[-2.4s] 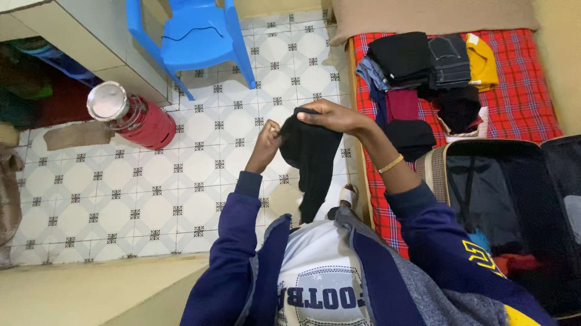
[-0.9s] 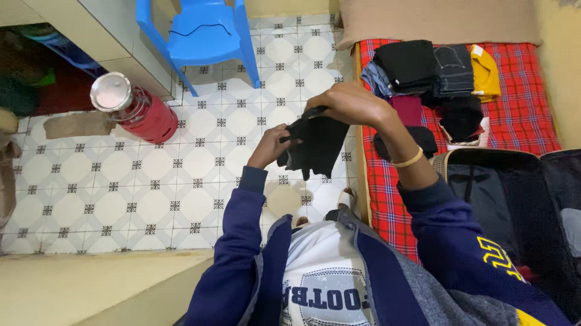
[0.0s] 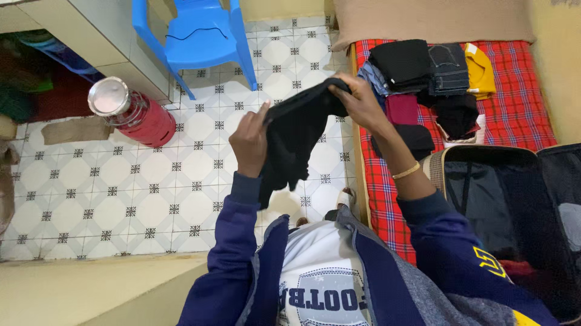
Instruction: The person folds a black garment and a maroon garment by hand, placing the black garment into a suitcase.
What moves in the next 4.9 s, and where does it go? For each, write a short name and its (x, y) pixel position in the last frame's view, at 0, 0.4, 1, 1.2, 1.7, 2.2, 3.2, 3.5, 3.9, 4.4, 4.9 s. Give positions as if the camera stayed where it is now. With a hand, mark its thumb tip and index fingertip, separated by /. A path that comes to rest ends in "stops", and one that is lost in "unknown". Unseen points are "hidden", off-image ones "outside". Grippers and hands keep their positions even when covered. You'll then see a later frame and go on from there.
black ribbed garment: (295, 136) (300, 131) (287, 140) (273, 140) (262, 128) (292, 131) (295, 157) (300, 158) (299, 151) (293, 152) (301, 116)
left hand: (266, 119)/(265, 102) (262, 112)/(258, 127) (249, 111)/(248, 111) (257, 104)/(260, 108) (256, 102)/(269, 105) (251, 103)/(268, 101) (299, 148)/(292, 101) (302, 143)/(288, 116) (302, 137)/(294, 124) (284, 121)/(284, 103) (268, 102)/(277, 95)
right hand: (327, 89)/(326, 91) (319, 83)/(325, 86) (285, 106)/(293, 113) (253, 117)/(254, 118) (283, 122)/(279, 72) (303, 128)/(297, 114) (294, 138)/(288, 128) (298, 107)/(311, 126) (305, 101)/(312, 115) (309, 151)/(297, 122) (312, 104)/(309, 98)

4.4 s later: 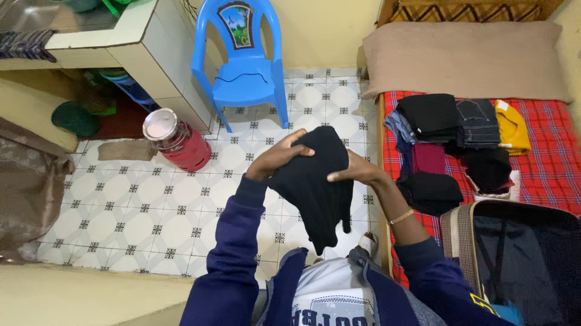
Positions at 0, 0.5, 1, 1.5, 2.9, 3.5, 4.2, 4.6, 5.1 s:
black ribbed garment: (316, 181) (327, 150) (322, 161) (345, 129) (298, 143) (314, 145) (327, 145) (321, 140) (306, 144)
left hand: (311, 152)/(312, 136) (298, 133)/(307, 128) (292, 121)/(294, 112) (338, 172)/(305, 132) (306, 160)/(299, 145) (323, 152)/(296, 122) (325, 161)/(308, 128) (308, 157)/(315, 143) (312, 155)/(301, 137)
right hand: (331, 182)/(322, 154) (338, 139)/(336, 134) (340, 145)/(335, 144) (355, 129)/(342, 125) (298, 178)/(310, 142) (318, 168)/(325, 145) (333, 159)/(344, 132) (319, 173)/(318, 136) (313, 161)/(321, 139)

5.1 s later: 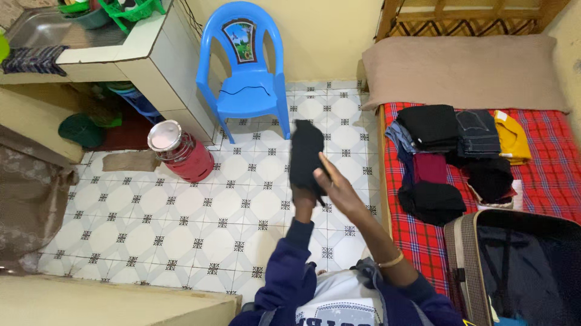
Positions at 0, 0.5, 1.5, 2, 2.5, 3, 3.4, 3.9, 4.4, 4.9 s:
black ribbed garment: (307, 158) (332, 167) (310, 161) (294, 170) (305, 171) (337, 169) (364, 179) (384, 185) (416, 208) (457, 253)
left hand: (313, 169)/(302, 153) (353, 195)/(343, 153) (283, 180)/(299, 165) (254, 189)/(278, 162) (264, 187)/(288, 163) (302, 169)/(311, 161) (344, 165)/(345, 153) (373, 169)/(371, 163) (427, 202)/(432, 161) (472, 247)/(467, 229)
right hand: (315, 175)/(322, 154) (351, 170)/(350, 165) (323, 176)/(315, 165) (328, 174)/(342, 150) (330, 166)/(331, 160) (359, 175)/(344, 172) (380, 187)/(380, 174) (408, 183)/(402, 177) (424, 197)/(425, 192) (516, 252)/(510, 242)

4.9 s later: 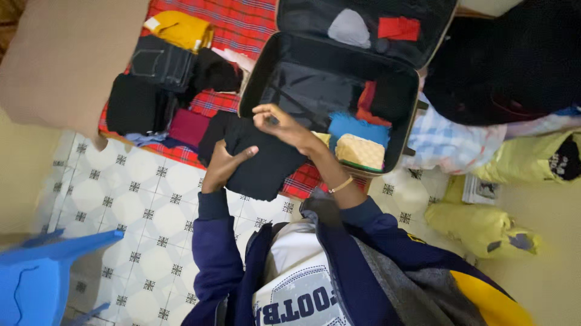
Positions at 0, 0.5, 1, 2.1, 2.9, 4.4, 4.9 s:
black ribbed garment: (263, 158) (294, 111) (309, 90) (353, 58) (367, 60) (336, 66) (336, 66)
left hand: (256, 151)/(243, 138) (284, 99)/(270, 99) (302, 80)/(294, 77) (288, 95)/(289, 98) (280, 93)/(282, 96) (157, 195)/(169, 183) (145, 177)/(157, 165)
right hand: (258, 124)/(255, 112) (318, 97)/(314, 95) (311, 112)/(328, 96) (359, 66)/(370, 59) (347, 94)/(350, 67) (253, 87)/(244, 96) (238, 90)/(233, 101)

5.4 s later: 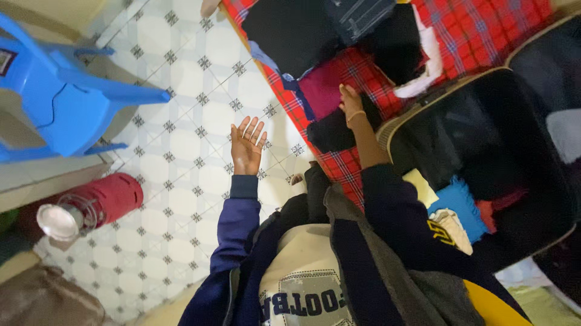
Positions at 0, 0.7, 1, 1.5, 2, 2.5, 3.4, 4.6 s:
maroon garment: (322, 89) (268, 107) (222, 181) (188, 244) (184, 303) (212, 323) (213, 270) (219, 287)
left hand: (232, 126)/(249, 118) (223, 138)/(238, 131) (204, 162)/(221, 145) (171, 235)/(181, 207) (158, 272)/(164, 239) (170, 278)/(175, 261) (188, 249)/(192, 239) (181, 254)/(182, 239)
right hand: (339, 80)/(341, 83) (282, 119)/(279, 107) (265, 162)/(255, 157) (202, 213)/(206, 188) (193, 248)/(179, 237) (196, 245)/(200, 250) (242, 194)/(228, 197) (232, 219)/(223, 225)

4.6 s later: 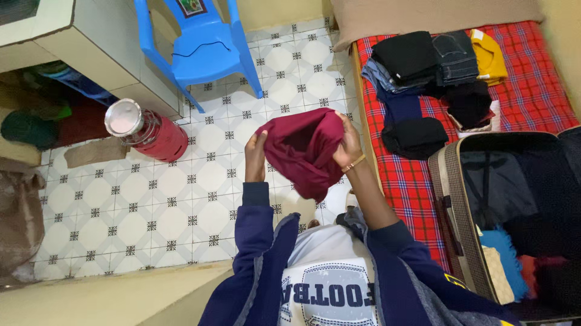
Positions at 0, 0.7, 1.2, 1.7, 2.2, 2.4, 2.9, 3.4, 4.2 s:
maroon garment: (304, 151) (321, 149) (300, 141) (299, 145) (297, 148) (305, 147) (326, 157) (307, 161) (302, 157)
left hand: (264, 131)/(264, 127) (299, 140)/(302, 137) (278, 128)/(286, 131) (257, 128)/(264, 123) (249, 129)/(256, 125) (267, 126)/(271, 128) (316, 147)/(309, 136) (281, 129)/(283, 121) (258, 129)/(264, 127)
right hand: (340, 115)/(331, 114) (353, 105)/(349, 108) (308, 144)/(306, 145) (330, 128)/(324, 131) (336, 122)/(341, 125) (339, 113)/(334, 128) (341, 108)/(333, 113) (338, 117)/(334, 119) (326, 121)/(333, 127)

